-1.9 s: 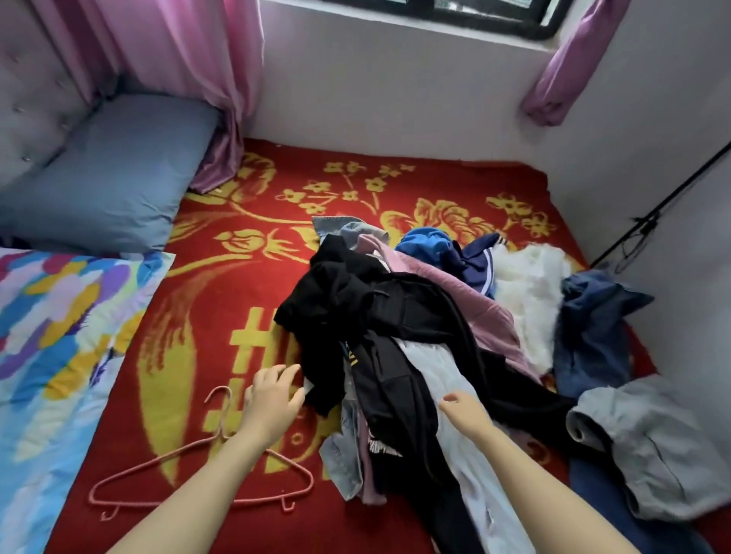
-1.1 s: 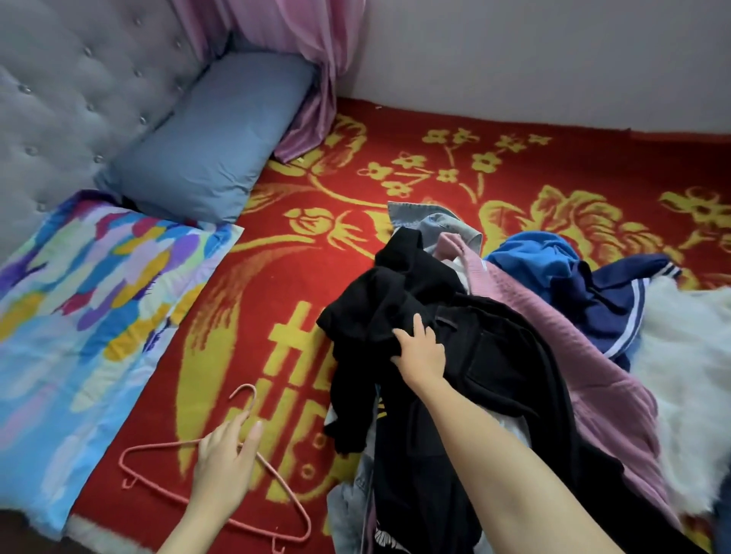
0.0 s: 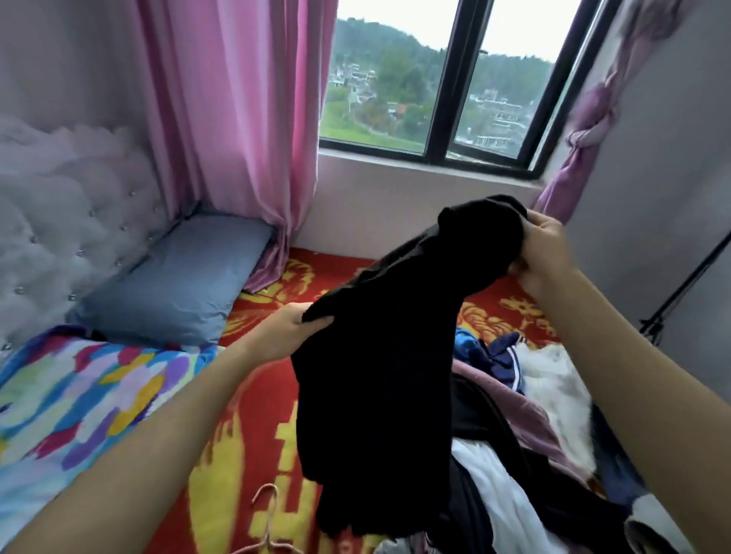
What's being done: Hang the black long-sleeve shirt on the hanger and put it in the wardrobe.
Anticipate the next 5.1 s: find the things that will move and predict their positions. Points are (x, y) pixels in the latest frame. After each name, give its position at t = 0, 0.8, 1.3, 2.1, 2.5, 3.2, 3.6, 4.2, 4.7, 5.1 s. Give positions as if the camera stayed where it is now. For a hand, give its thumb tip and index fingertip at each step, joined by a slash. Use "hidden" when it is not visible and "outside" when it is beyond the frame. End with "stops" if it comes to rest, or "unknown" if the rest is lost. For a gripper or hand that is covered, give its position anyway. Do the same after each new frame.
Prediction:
black long-sleeve shirt: (383, 366) (235, 415) (129, 498) outside outside outside (109, 516) (82, 415) (37, 449) outside
pink hanger: (267, 535) (267, 535) (267, 535) (267, 535) outside outside (372, 435) (312, 320) (293, 268) (291, 267)
left hand: (331, 316)/(323, 330) (271, 296)/(274, 298) (18, 412)/(8, 414) (74, 506)/(75, 503) outside (41, 517)/(44, 504) (78, 385)/(84, 374) (53, 301)/(64, 300) outside outside
right hand: (498, 205)/(494, 212) (280, 388)/(299, 321) (299, 349)/(297, 367) outside outside (369, 493)/(385, 494) (370, 370)/(391, 366) (374, 290)/(388, 304) (387, 275)/(386, 288) (385, 288)/(381, 301)

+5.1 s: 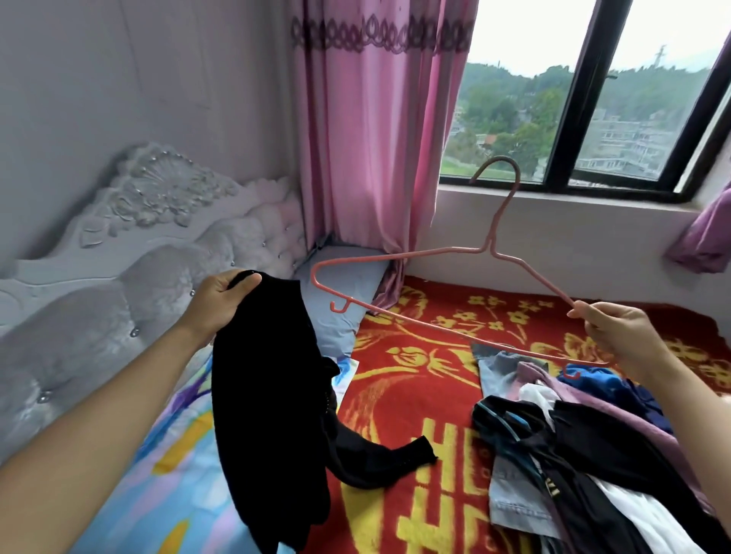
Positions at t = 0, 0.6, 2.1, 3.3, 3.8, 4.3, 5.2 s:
black long-sleeve shirt: (272, 406) (288, 394) (280, 429) (286, 400) (294, 409) (301, 419) (353, 362)
pink hanger: (468, 286) (461, 303) (381, 371) (395, 330) (388, 315) (389, 326) (454, 300)
left hand: (258, 275)/(266, 281) (278, 268)/(288, 272) (367, 326)/(357, 330) (380, 287)/(350, 287) (371, 305)/(339, 310) (338, 304)/(346, 278) (270, 336)/(274, 341)
right hand: (573, 304)/(569, 317) (563, 319)/(558, 332) (460, 364)/(464, 378) (461, 347)/(460, 373) (367, 317)/(386, 316) (366, 331)/(363, 324) (429, 274)/(434, 292)

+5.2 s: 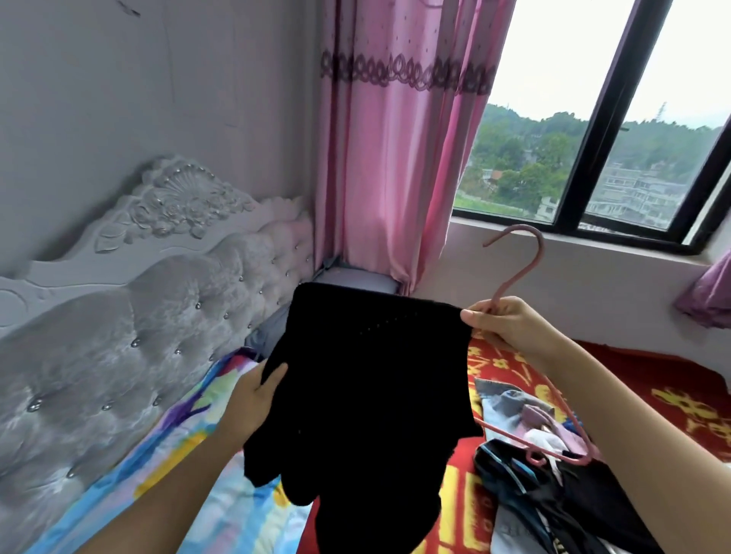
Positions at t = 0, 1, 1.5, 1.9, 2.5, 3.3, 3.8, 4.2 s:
black long-sleeve shirt: (371, 400) (394, 421) (372, 378) (347, 356) (345, 388) (345, 373) (362, 393) (383, 403)
pink hanger: (480, 343) (501, 355) (478, 262) (444, 212) (349, 224) (347, 206) (359, 266) (446, 288)
left hand: (283, 363)/(288, 370) (438, 336)/(444, 310) (419, 237)/(428, 244) (384, 197)/(391, 211) (293, 206)/(272, 214) (292, 209)/(268, 228) (310, 241)/(297, 246) (325, 254)/(319, 266)
right hand: (457, 314)/(462, 334) (470, 320)/(469, 334) (607, 363)/(577, 349) (421, 348)/(425, 316) (517, 347)/(528, 353) (459, 403)/(495, 414) (490, 333)/(522, 349) (455, 299)/(500, 323)

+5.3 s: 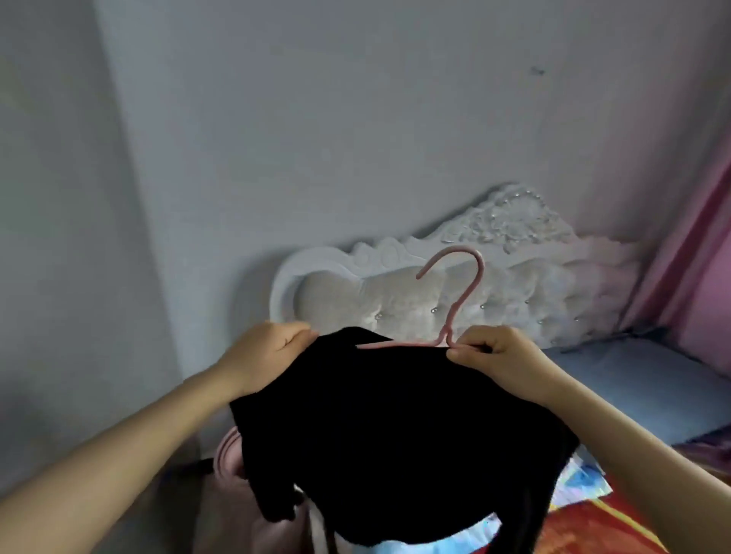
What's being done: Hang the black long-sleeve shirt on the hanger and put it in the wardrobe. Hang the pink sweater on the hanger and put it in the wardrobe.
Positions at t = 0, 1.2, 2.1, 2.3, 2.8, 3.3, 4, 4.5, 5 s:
black long-sleeve shirt: (400, 434) outside outside outside outside outside stops
pink hanger: (443, 343) hidden outside outside outside outside stops
right hand: (443, 350)/(468, 369) outside outside outside outside outside outside outside outside

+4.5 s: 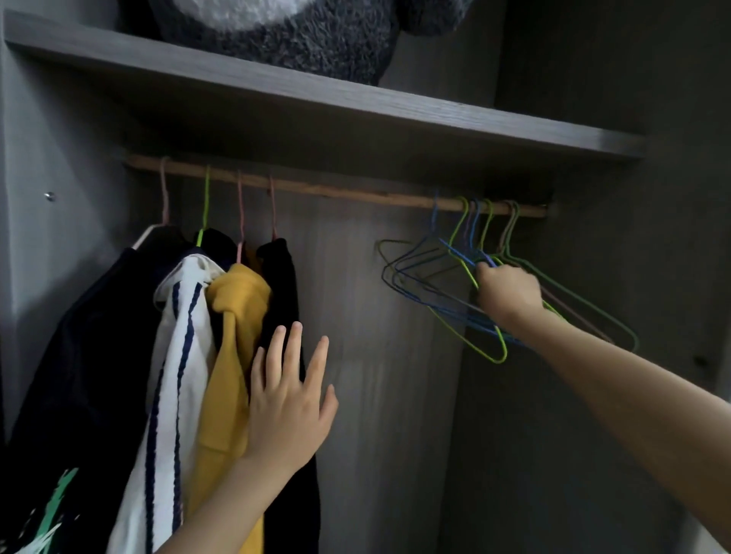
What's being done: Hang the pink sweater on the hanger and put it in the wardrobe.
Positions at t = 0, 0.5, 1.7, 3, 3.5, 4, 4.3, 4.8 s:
blue hanger: (451, 280) (449, 263) outside outside stops
left hand: (327, 384)/(316, 347) (374, 402)/(358, 360) outside unknown
right hand: (492, 278)/(486, 268) (499, 255)/(480, 226) unknown

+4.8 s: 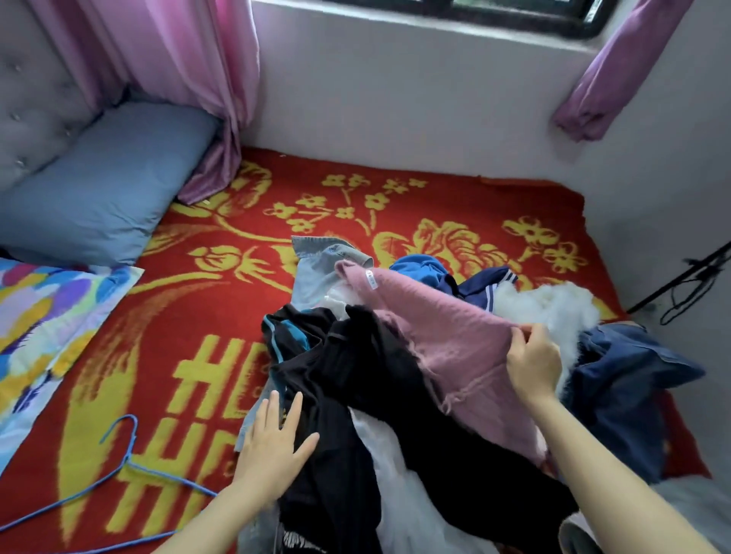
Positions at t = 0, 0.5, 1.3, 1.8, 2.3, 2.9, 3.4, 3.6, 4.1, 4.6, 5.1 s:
pink knit sweater: (463, 348) (406, 335) outside outside outside outside outside outside outside outside outside
left hand: (316, 427)/(294, 385) (294, 388)/(188, 286) unknown
right hand: (519, 327)/(519, 332) outside unknown

